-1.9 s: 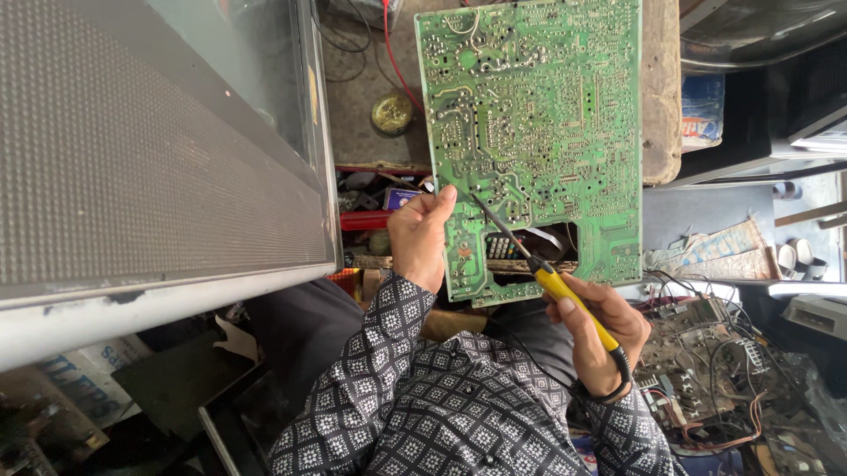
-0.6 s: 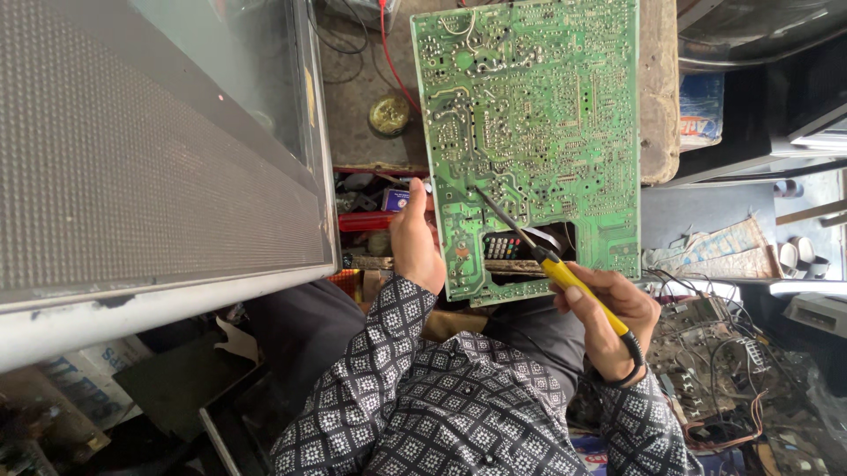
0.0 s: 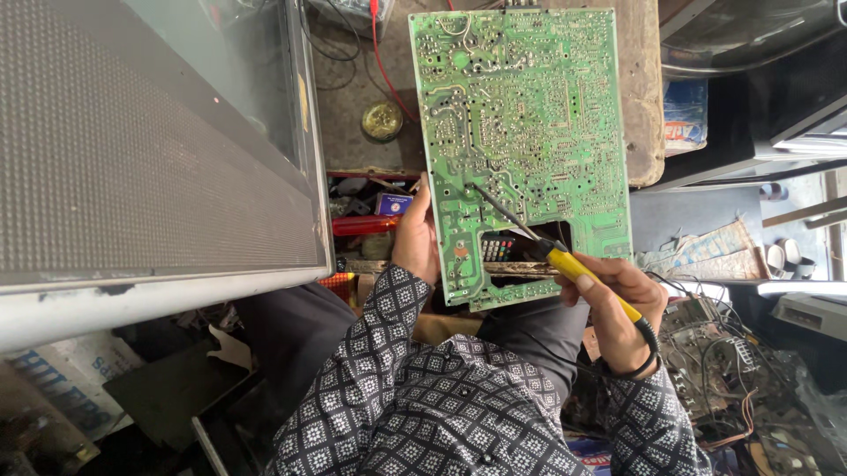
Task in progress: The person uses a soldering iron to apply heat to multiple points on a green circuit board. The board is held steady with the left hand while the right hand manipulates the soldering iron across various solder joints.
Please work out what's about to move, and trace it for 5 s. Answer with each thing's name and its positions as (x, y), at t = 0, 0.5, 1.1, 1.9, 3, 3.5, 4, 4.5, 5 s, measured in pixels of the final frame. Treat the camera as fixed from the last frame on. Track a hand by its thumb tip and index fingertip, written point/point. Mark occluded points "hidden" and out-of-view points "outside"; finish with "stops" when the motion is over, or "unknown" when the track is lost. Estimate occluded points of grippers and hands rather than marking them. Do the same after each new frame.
yellow-handled soldering iron: (568, 266) (557, 273) (557, 272) (555, 284) (555, 274) stops
left hand: (422, 178)/(457, 175) (415, 177)/(456, 177) (415, 179)/(455, 176) (409, 177)/(432, 167) (422, 180)/(430, 219) (447, 194)/(440, 219) stops
right hand: (586, 278)/(576, 260) (572, 286)/(566, 266) (571, 284)/(564, 266) (573, 296)/(567, 277) (573, 286)/(564, 267) stops

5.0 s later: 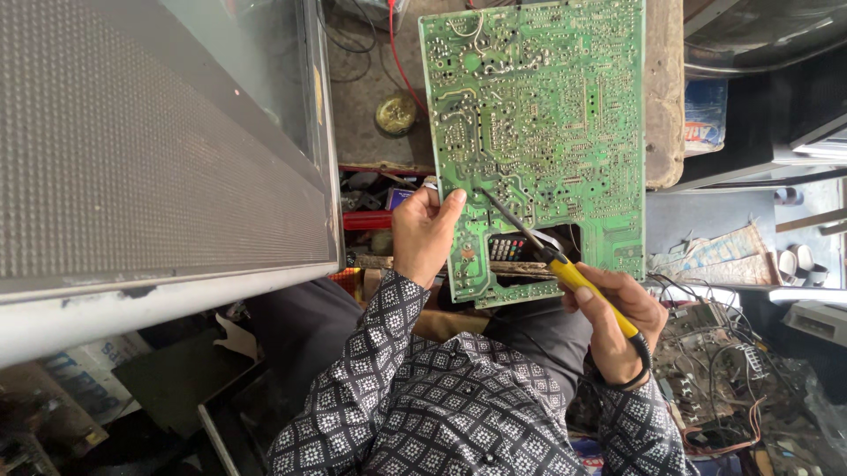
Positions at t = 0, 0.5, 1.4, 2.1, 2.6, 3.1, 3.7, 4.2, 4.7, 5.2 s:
yellow-handled soldering iron: (569, 275) (562, 276) (569, 277) (569, 280) (568, 281) (807, 261) (587, 274) (568, 281) (558, 286) (556, 288)
left hand: (460, 192)/(453, 215) (459, 191)/(451, 216) (422, 175)/(468, 174) (425, 174)/(466, 167) (427, 174)/(453, 170) (426, 175)/(424, 171) (436, 179)/(449, 201) (444, 193)/(452, 204) (444, 191)/(451, 210) (458, 190)/(450, 214)
right hand: (584, 288)/(580, 268) (577, 292)/(576, 269) (585, 291)/(582, 269) (586, 294)/(580, 273) (584, 293)/(580, 274) (803, 266)/(815, 247) (606, 285)/(599, 267) (587, 291)/(578, 271) (575, 301)/(573, 281) (572, 303)/(571, 284)

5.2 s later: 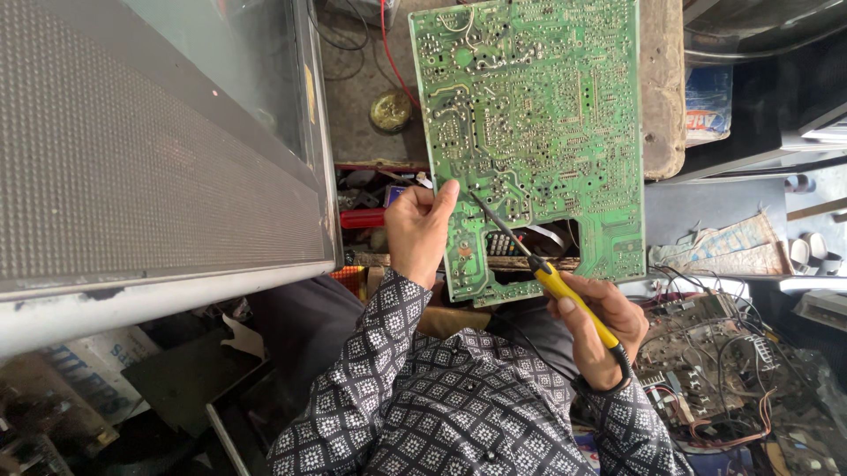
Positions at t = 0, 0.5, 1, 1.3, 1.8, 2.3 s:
yellow-handled soldering iron: (552, 282) (550, 283) (556, 276) (558, 274) (567, 267) (566, 270)
left hand: (450, 184)/(443, 209) (452, 184)/(441, 210) (451, 183)/(439, 209) (451, 183)/(439, 209) (421, 174)/(454, 180) (419, 169)/(463, 167)
right hand: (568, 297)/(566, 277) (566, 300)/(565, 278) (573, 290)/(571, 270) (572, 286)/(571, 266) (583, 280)/(577, 260) (583, 280)/(576, 262)

